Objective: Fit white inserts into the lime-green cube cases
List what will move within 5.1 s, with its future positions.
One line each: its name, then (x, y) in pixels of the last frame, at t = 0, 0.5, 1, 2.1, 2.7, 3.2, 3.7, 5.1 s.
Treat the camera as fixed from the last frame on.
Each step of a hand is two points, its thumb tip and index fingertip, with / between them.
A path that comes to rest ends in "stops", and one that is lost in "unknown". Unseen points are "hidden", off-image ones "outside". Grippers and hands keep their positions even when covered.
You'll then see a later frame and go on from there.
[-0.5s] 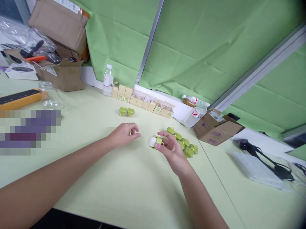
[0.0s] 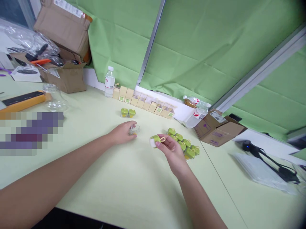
lime-green cube lid: (156, 140) (149, 142) (148, 146) (143, 147) (171, 146) stops
white insert: (153, 143) (146, 146) hidden hidden hidden hidden hidden hidden
clear cube case base: (135, 130) (142, 146) (142, 147) (143, 152) (170, 152) stops
lime-green cube lid: (124, 111) (124, 111) (124, 111) (124, 111) (124, 111) (124, 111) (124, 112) (148, 140)
left hand: (137, 136)/(137, 124) (147, 154)/(150, 144) (148, 155)/(151, 145) (148, 152)/(148, 147) (143, 148)/(145, 144) (133, 127)/(135, 124) (126, 122)/(128, 112) (148, 134)/(148, 134)
right hand: (157, 141)/(158, 136) (150, 147)/(151, 137) (149, 151)/(147, 144) (149, 146)/(146, 146) (177, 145)/(175, 148) (175, 139)/(173, 135) (142, 158)/(136, 159) (148, 146)/(148, 142)

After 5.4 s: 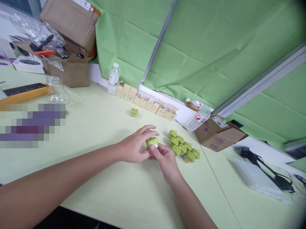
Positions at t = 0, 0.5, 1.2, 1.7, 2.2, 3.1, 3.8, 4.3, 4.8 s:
lime-green cube lid: (152, 142) (157, 138) (163, 134) (163, 134) (163, 134) (163, 140) (157, 141) (156, 141) (157, 144)
white insert: (154, 146) (154, 147) (156, 149) (147, 149) (131, 127) hidden hidden hidden hidden
small yellow loop: hidden hidden (158, 136) (158, 136) (157, 137) (155, 140) (150, 138) (150, 141) (150, 141)
left hand: (149, 150)/(159, 138) (148, 153)/(157, 150) (141, 145)/(150, 143) (142, 152)/(153, 151) (129, 130)/(135, 125) (150, 144)/(154, 137) (150, 140)/(154, 140) (149, 139)/(153, 143) (149, 145)/(156, 142)
right hand: (151, 147)/(148, 147) (149, 146)/(148, 151) (156, 146)/(155, 150) (147, 150)/(147, 146) unknown

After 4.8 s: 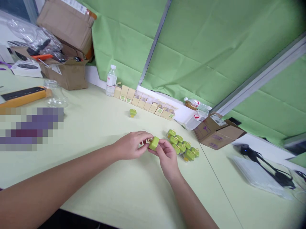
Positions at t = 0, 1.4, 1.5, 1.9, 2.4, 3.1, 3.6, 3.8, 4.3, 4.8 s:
lime-green cube lid: (154, 143) (141, 125) (138, 121) (138, 123) (140, 126) (140, 127) (142, 131) (143, 132) (144, 134) (149, 145)
small yellow loop: (148, 141) (159, 141) (155, 143) (148, 143) (147, 142) (147, 142) (148, 145) (151, 143) (156, 142) (152, 143)
left hand: (147, 145)/(154, 142) (145, 132)/(142, 122) (143, 127)/(137, 118) (143, 128)/(137, 121) (144, 132)/(139, 123) (144, 132)/(140, 123) (146, 137)/(143, 126) (145, 138)/(145, 127) (142, 139)/(149, 131) (145, 146)/(155, 140)
right hand: (156, 143)/(154, 142) (161, 143)/(160, 141) (157, 144)/(155, 142) (152, 146)/(148, 144) (155, 145)/(152, 142) (151, 148)/(147, 140) (151, 147)/(149, 147) (153, 145)/(152, 145) (155, 144)/(155, 140) (153, 146)/(152, 144)

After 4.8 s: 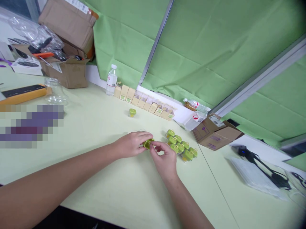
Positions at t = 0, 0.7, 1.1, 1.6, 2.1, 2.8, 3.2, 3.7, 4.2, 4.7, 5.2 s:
lime-green cube lid: (148, 144) (148, 145) (148, 145) (149, 146) (151, 146) (152, 145) (154, 146) (156, 144) (155, 144) (150, 144) (146, 141)
white insert: hidden (130, 133) (130, 133) (130, 133) (130, 133) (130, 133) (131, 134) (132, 135) (133, 135) (146, 128) (151, 141)
left hand: (144, 146)/(154, 139) (145, 148)/(154, 147) (146, 147)/(154, 142) (146, 147)/(155, 140) (148, 147)/(158, 141) (150, 152)/(158, 141) (148, 145)/(148, 146) (147, 138)/(147, 138) (133, 139)/(135, 136) (149, 130)/(148, 125) (153, 146)/(156, 139)
right hand: (152, 146)/(151, 144) (150, 147)/(147, 148) (152, 145)/(147, 142) (152, 145)/(152, 144) (153, 144)/(159, 142) (154, 143)/(152, 143) (153, 144)/(153, 145) (155, 142)/(154, 143) (155, 142)/(155, 143) (153, 142)/(151, 138) (157, 141)/(151, 141)

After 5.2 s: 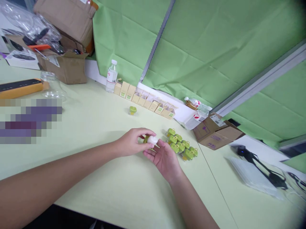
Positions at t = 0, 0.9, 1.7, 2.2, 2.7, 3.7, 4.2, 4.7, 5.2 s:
lime-green cube lid: (147, 139) (146, 142) (147, 140) (145, 141) (143, 139) (142, 144) (142, 147) (142, 149) (144, 149)
white insert: (153, 140) (151, 141) (156, 140) (155, 142) (154, 141) (146, 144) stops
left hand: (153, 146)/(157, 138) (149, 147)/(156, 141) (146, 145)/(154, 136) (147, 146)/(153, 135) (145, 143)/(151, 136) (146, 146)/(146, 141) (146, 149)/(146, 145) (146, 152)/(149, 145) (149, 152)/(151, 147)
right hand: (158, 140)/(152, 140) (149, 145)/(149, 139) (159, 140)/(156, 140) (158, 142)/(154, 140) (157, 143)/(155, 139) (148, 146)/(147, 140) (146, 148)/(148, 143) (145, 150)/(144, 146) (147, 149)/(150, 143)

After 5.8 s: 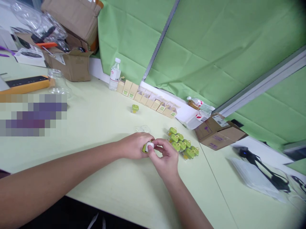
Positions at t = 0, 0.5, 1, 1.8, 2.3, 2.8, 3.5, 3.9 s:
lime-green cube lid: (146, 148) (145, 143) (145, 143) (144, 143) (150, 142) (161, 139) (152, 142) (150, 142)
white insert: (150, 146) (150, 143) (149, 144) (149, 143) (150, 142) (156, 141) hidden hidden
clear cube case base: (143, 130) hidden hidden hidden hidden (144, 131) (145, 143) (145, 144)
left hand: (152, 151)/(151, 148) (155, 150)/(156, 141) (154, 151)/(157, 141) (156, 153)/(156, 142) (158, 156)/(161, 136) (147, 137)/(148, 123) (149, 152)/(157, 135) (148, 152)/(157, 136)
right hand: (150, 147)/(152, 145) (160, 140)/(161, 139) (160, 140)/(157, 138) (159, 139)/(150, 140) (154, 143)/(150, 141) (167, 136)/(164, 138) (157, 142)/(152, 138) (156, 142)/(152, 137)

